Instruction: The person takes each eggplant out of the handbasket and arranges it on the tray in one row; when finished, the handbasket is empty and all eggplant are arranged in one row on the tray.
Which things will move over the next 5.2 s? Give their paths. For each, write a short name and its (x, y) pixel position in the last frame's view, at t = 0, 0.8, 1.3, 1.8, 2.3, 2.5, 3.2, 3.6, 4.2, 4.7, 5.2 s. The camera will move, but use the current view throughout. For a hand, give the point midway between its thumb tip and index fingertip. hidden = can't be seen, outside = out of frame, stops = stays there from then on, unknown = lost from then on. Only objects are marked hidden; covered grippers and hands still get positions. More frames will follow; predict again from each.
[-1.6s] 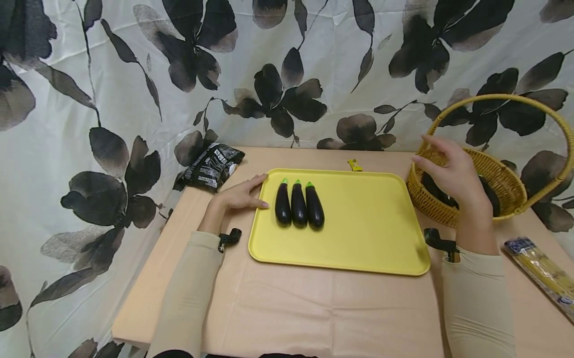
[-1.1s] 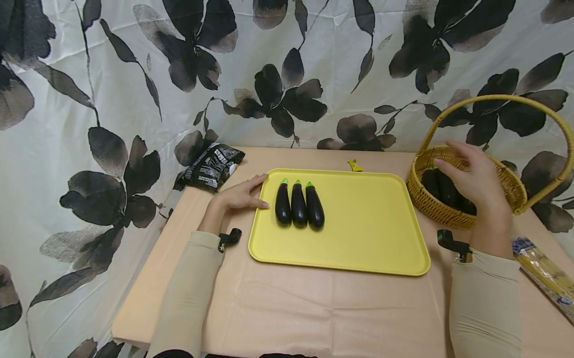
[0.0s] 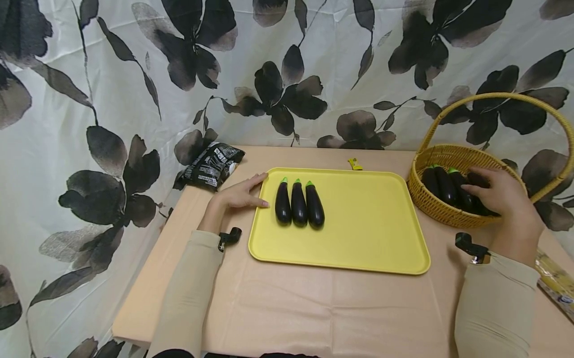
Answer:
long eggplant with purple stem: (479, 189) (477, 188) (473, 184) (467, 178) (464, 170) (461, 167) (442, 164) (417, 158) (375, 163) (355, 178) (341, 188)
right hand: (469, 172) (471, 181) (477, 179) (470, 172) (463, 164) (461, 163) (434, 160) (413, 152) (370, 159) (348, 176) (334, 187)

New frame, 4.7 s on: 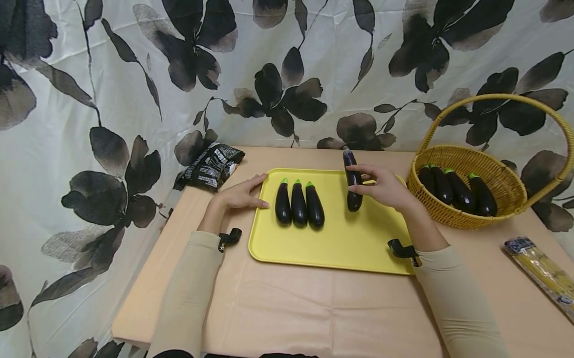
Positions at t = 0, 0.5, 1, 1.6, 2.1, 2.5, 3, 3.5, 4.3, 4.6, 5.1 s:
long eggplant with purple stem: (353, 180) (340, 190) (334, 199) (331, 204) stops
right hand: (347, 178) (333, 188) (327, 196) (324, 203) (322, 203) (322, 202) (324, 200) (345, 174) (397, 149) (416, 147) (436, 144)

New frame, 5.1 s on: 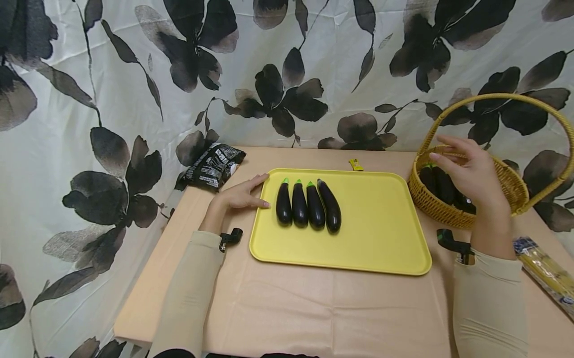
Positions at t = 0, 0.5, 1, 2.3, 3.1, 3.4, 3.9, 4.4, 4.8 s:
plump eggplant with green stem: (462, 200) (462, 200) (462, 200) (460, 188) (462, 182) (461, 180) (462, 174) (462, 169) (460, 165)
right hand: (436, 144) (447, 147) (452, 160) (451, 175) (458, 175) (457, 174) (458, 170) (457, 160) (453, 155)

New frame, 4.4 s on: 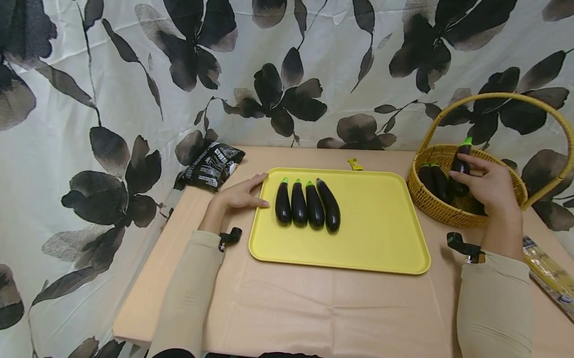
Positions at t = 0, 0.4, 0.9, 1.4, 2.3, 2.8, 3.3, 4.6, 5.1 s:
plump eggplant with green stem: (460, 170) (457, 166) (447, 161) (427, 155) (379, 167) (365, 176) (355, 188) (346, 200) (346, 201)
right hand: (456, 160) (452, 155) (444, 153) (424, 152) (375, 163) (359, 172) (347, 184) (339, 195) (339, 195)

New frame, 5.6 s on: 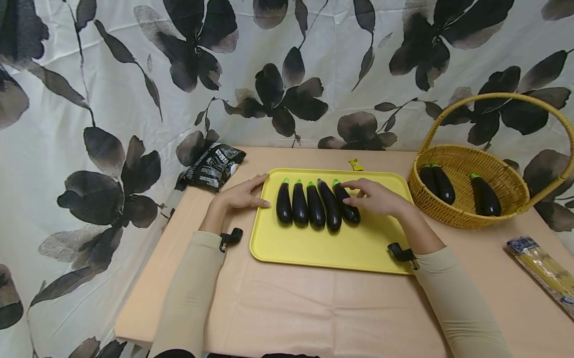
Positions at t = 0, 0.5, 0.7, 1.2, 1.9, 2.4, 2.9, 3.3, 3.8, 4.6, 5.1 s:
right hand: (343, 192) (361, 170) (372, 163) (400, 151) (433, 145) (442, 148) (446, 163) (444, 171) (442, 178) (445, 175) (450, 169)

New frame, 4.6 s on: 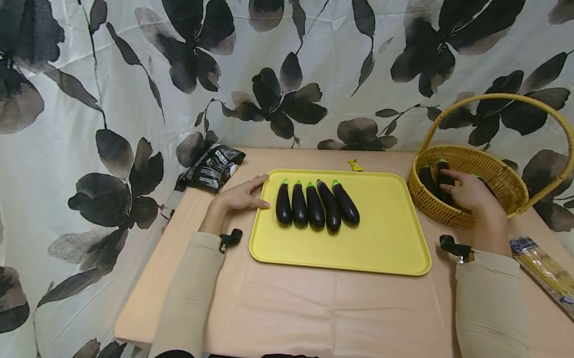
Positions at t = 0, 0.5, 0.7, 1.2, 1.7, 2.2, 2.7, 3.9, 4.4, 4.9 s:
slim eggplant with green stem: (446, 180) (449, 177) (450, 174) (451, 168) (441, 161) (430, 161) (410, 167) (372, 189) (365, 198) (363, 201)
right hand: (443, 175) (448, 169) (450, 165) (451, 159) (440, 156) (429, 157) (411, 165) (369, 187) (361, 196) (358, 197)

